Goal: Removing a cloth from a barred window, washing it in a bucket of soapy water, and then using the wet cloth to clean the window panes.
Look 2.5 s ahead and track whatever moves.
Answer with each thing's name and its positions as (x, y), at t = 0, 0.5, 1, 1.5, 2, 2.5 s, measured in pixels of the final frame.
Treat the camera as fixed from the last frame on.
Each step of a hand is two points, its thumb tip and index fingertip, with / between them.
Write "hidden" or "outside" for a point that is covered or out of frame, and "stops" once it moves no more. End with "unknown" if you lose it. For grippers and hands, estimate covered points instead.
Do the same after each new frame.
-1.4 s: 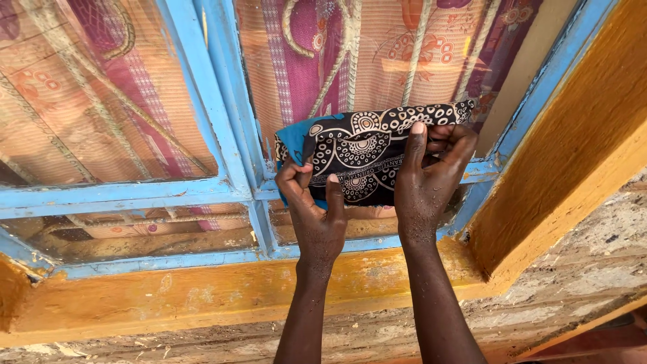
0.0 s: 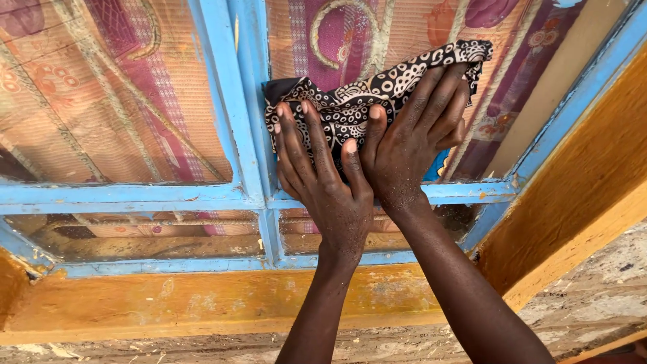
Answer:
black, white and blue patterned cloth: (366, 109) (420, 53) (508, 46) (346, 53) (440, 24) (509, 83)
left hand: (350, 142)/(309, 108) (410, 61)/(355, 40) (502, 60)/(505, 1) (339, 83)/(295, 34) (439, 73)/(403, 13) (501, 120)/(497, 68)
right hand: (380, 106)/(436, 69) (445, 44)/(516, 2) (513, 74)/(595, 41) (353, 65)/(398, 4) (466, 52)/outside (505, 123)/(579, 92)

